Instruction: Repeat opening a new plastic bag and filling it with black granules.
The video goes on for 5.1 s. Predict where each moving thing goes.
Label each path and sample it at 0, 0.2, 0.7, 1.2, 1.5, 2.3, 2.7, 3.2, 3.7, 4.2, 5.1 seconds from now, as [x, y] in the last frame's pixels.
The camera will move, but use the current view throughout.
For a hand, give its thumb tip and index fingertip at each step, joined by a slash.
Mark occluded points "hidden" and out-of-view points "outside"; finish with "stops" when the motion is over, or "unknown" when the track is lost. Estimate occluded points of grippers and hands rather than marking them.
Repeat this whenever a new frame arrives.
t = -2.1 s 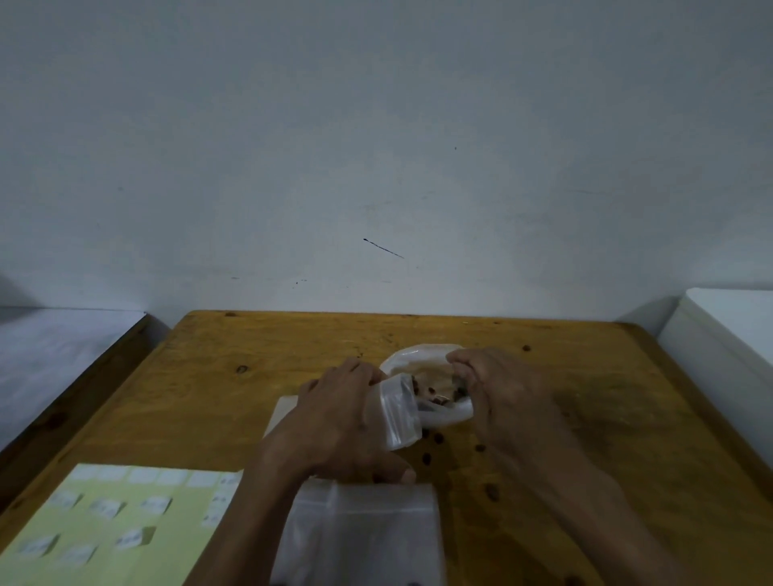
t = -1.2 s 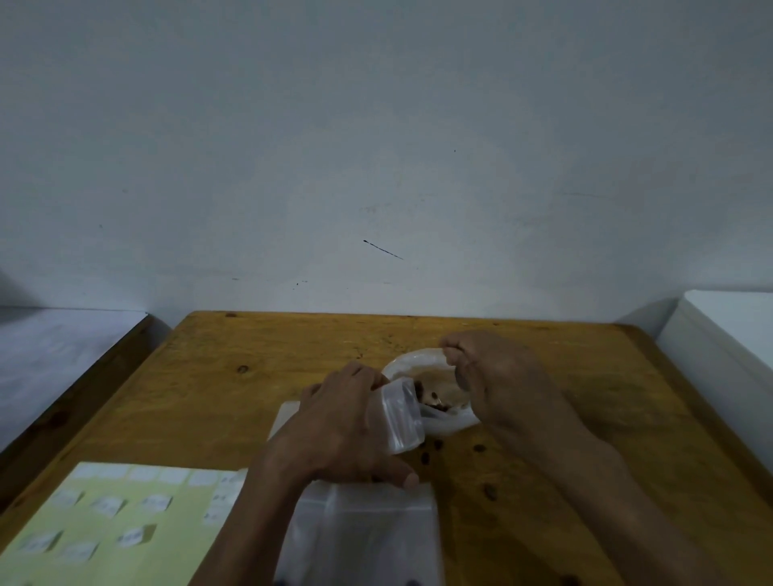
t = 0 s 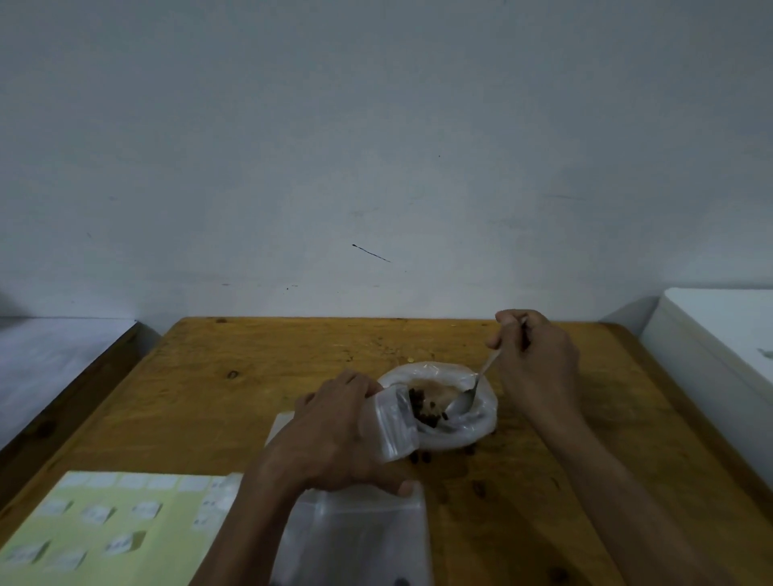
metal spoon: [482, 372] [484, 376] [472, 398] [464, 424] [461, 423] [467, 413] [499, 383] [488, 375] [480, 387] [475, 396] [474, 396]
clear zip pouch: [388, 426] [386, 425] [389, 424] [386, 422] [389, 408] [380, 419] [385, 414] [390, 412] [395, 418] stops
left hand: [417, 483]/[388, 387] [417, 482]/[387, 388] [418, 482]/[383, 386] [424, 475]/[387, 387] [426, 470]/[390, 384] [414, 478]/[380, 390] [423, 463]/[384, 383] [429, 457]/[393, 385] [438, 470]/[398, 391] stops
right hand: [513, 315]/[497, 319] [518, 329]/[502, 331] [500, 380]/[483, 365] [504, 425]/[480, 408] [498, 419]/[475, 405] [516, 409]/[498, 396] [566, 370]/[539, 358] [527, 366]/[500, 344] [451, 349]/[440, 349] [478, 351]/[465, 343] [508, 388]/[491, 373]

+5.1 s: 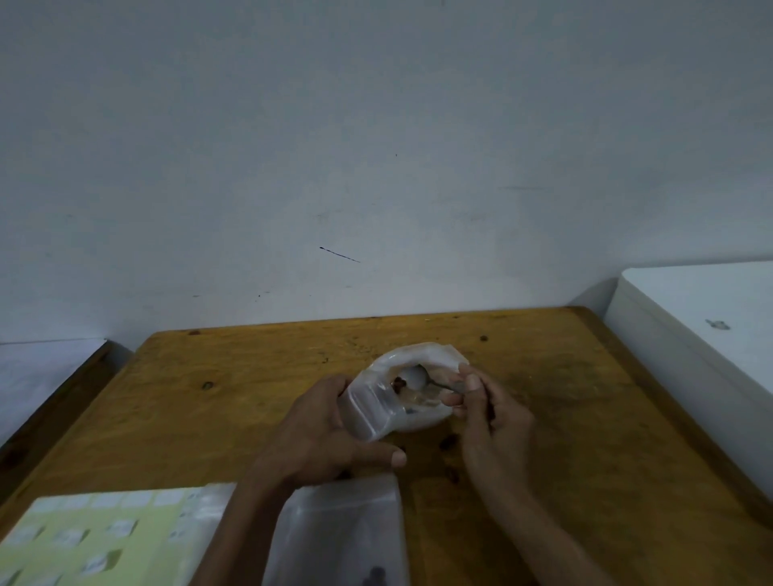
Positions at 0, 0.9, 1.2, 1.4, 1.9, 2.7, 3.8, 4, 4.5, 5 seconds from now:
metal spoon: [440, 385] [428, 364] [433, 338] [419, 324] [418, 356] [418, 376] [422, 364] [416, 369] [410, 377] [404, 369]
plastic bag with rolled-down rim: [417, 387] [398, 366] [396, 360] [396, 361] [390, 358] [403, 355] [392, 357] [395, 354] [400, 358] [401, 358]
clear zip pouch: [367, 411] [334, 368] [332, 363] [335, 368] [337, 367] [343, 356] [327, 384] [336, 362] [333, 364] [334, 371]
left hand: [406, 460]/[367, 384] [376, 402]/[348, 354] [373, 392]/[344, 353] [377, 399]/[348, 356] [376, 400]/[346, 356] [378, 397]/[357, 346] [355, 430]/[347, 364] [363, 410]/[348, 352] [361, 411]/[347, 352] [355, 422]/[347, 356]
right hand: [471, 375]/[454, 362] [469, 352]/[456, 345] [479, 322]/[463, 318] [471, 303]/[453, 299] [440, 346]/[428, 331] [450, 365]/[433, 359] [453, 350]/[438, 346] [447, 355]/[431, 351] [443, 366]/[428, 363] [434, 364]/[425, 358]

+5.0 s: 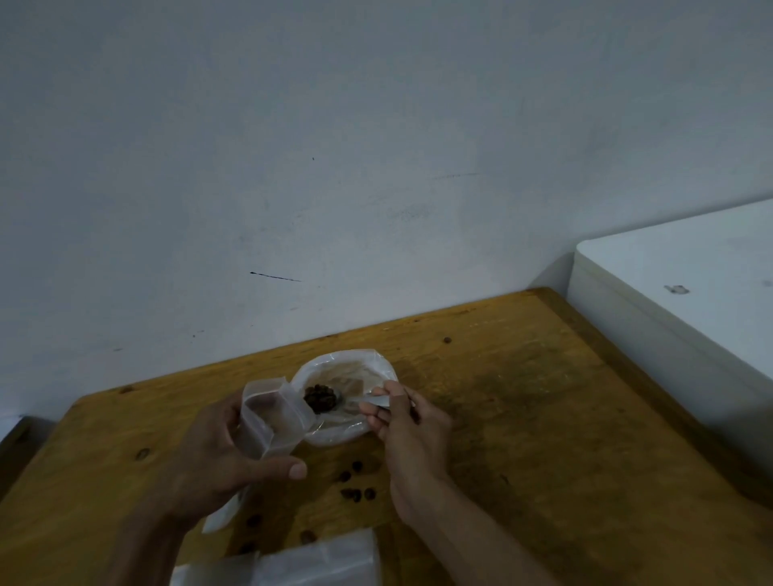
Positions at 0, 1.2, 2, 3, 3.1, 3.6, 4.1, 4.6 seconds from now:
metal spoon: [360, 399] [372, 404] [368, 406] [376, 360] [378, 356] [353, 332] [205, 394] [410, 328]
plastic bag with rolled-down rim: [345, 396] [340, 394] [338, 395] [332, 370] [328, 362] [314, 359] stops
clear zip pouch: [272, 424] [265, 422] [259, 432] [257, 386] [255, 378] [202, 394] [209, 409] [215, 399]
left hand: [299, 486]/[290, 398] [301, 475]/[282, 390] [289, 494]/[276, 402] [305, 405]/[278, 376] [304, 389]/[274, 372] [260, 403]/[215, 362] [273, 413]/[222, 378] [271, 395]/[217, 358]
right hand: [391, 387]/[381, 381] [399, 384]/[379, 384] [403, 390]/[390, 383] [420, 343]/[409, 337] [422, 339]/[411, 334] [405, 311]/[391, 306] [268, 336]/[245, 336] [435, 306]/[424, 299]

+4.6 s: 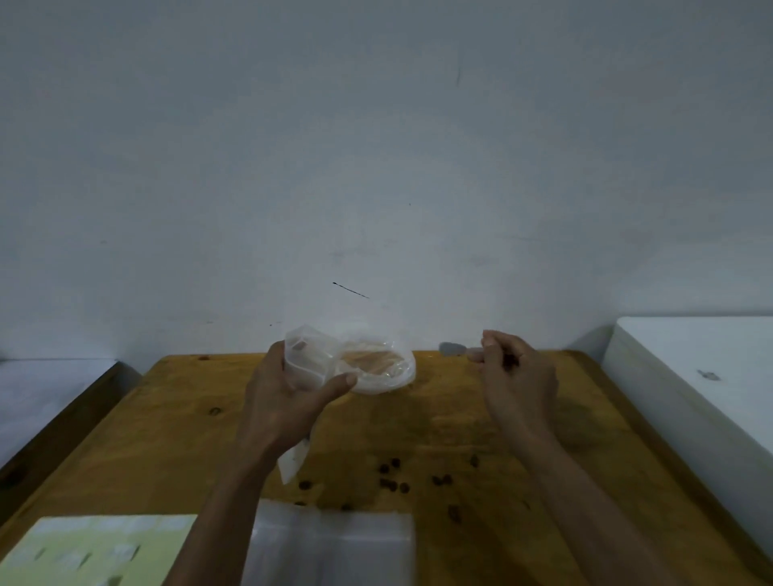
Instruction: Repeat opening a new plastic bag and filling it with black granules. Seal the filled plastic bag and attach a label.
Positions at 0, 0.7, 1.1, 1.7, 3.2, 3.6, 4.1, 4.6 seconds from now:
metal spoon: [469, 352] [461, 374] [463, 379] stops
clear zip pouch: [307, 371] [301, 377] [297, 384] [364, 441] outside outside outside [39, 585]
small white label: hidden [72, 557] [72, 557] [72, 557] [72, 557] [32, 554] outside [19, 525]
left hand: [354, 377]/[309, 341] [348, 387]/[307, 344] [343, 391]/[306, 344] [338, 388]/[354, 384] outside outside outside outside/[23, 506]
right hand: [492, 338]/[482, 332] [468, 393]/[456, 378] [453, 382]/[445, 372] [363, 379]/[365, 347] [71, 533]/[94, 549] [67, 550]/[84, 567] outside [33, 506]/[31, 492]

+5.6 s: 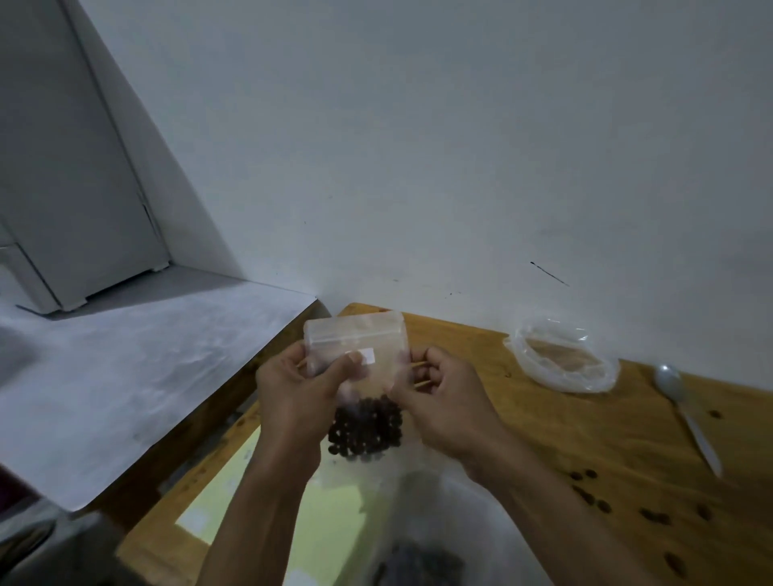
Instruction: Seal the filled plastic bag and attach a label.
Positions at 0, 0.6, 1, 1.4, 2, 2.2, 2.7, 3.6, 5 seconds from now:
clear zip pouch: [361, 399] [376, 343] [373, 348] stops
clear zip pouch: [423, 544] [423, 544] [423, 544] [423, 544] [419, 540] [416, 537] [393, 508] [196, 483] [349, 466]
small white label: [365, 356] [382, 317] [381, 329] stops
small white label: [273, 430] [273, 430] [273, 430] [273, 430] [273, 430] [273, 430] [273, 430] [271, 432] [340, 409]
left hand: [365, 361]/[349, 340] [361, 348]/[343, 326] [358, 340]/[340, 324] [377, 381]/[360, 360] [439, 512]/[401, 466] [418, 494]/[409, 472] [365, 441]/[384, 454] [121, 418]/[138, 429] [333, 410]/[329, 395]
right hand: [385, 378]/[389, 360] [394, 337]/[412, 327] [390, 340]/[403, 332] [419, 372]/[426, 370] [458, 498]/[474, 465] [458, 473]/[471, 453] [420, 430]/[426, 413] [264, 423]/[293, 426] [338, 405]/[369, 378]

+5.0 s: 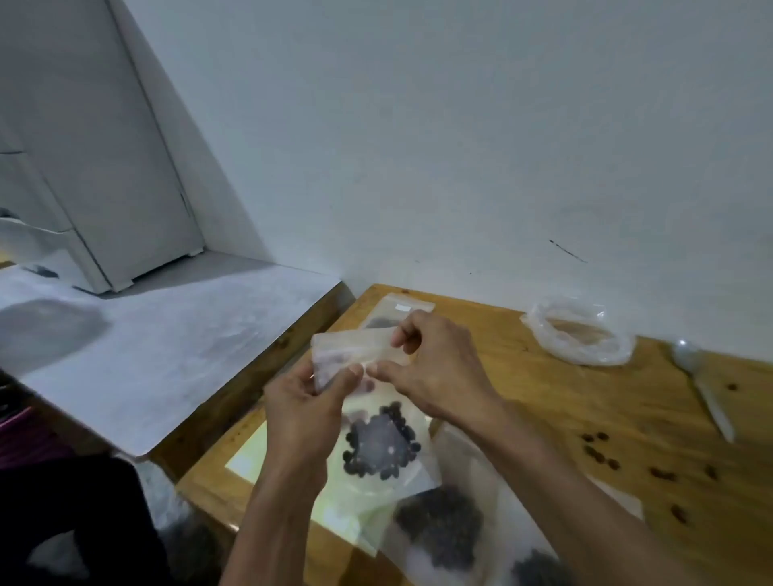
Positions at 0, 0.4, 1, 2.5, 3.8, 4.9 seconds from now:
clear zip pouch: [377, 419] [426, 374] [457, 341] stops
clear zip pouch: [543, 550] [543, 550] [543, 550] [553, 525] [202, 503] [406, 475]
small white label: [368, 367] [426, 331] [466, 315] [460, 324] [460, 324] hidden
small white label: [301, 457] [301, 457] [301, 457] [301, 457] [301, 463] [395, 412]
left hand: [363, 366]/[360, 354] [429, 347]/[411, 326] [454, 333]/[435, 308] [531, 450]/[521, 446] [160, 430]/[180, 455] [392, 381]/[411, 405]
right hand: [367, 363]/[395, 340] [433, 334]/[447, 323] [465, 340]/[495, 314] [586, 438]/[585, 434] [295, 452]/[318, 471] [398, 399]/[414, 404]

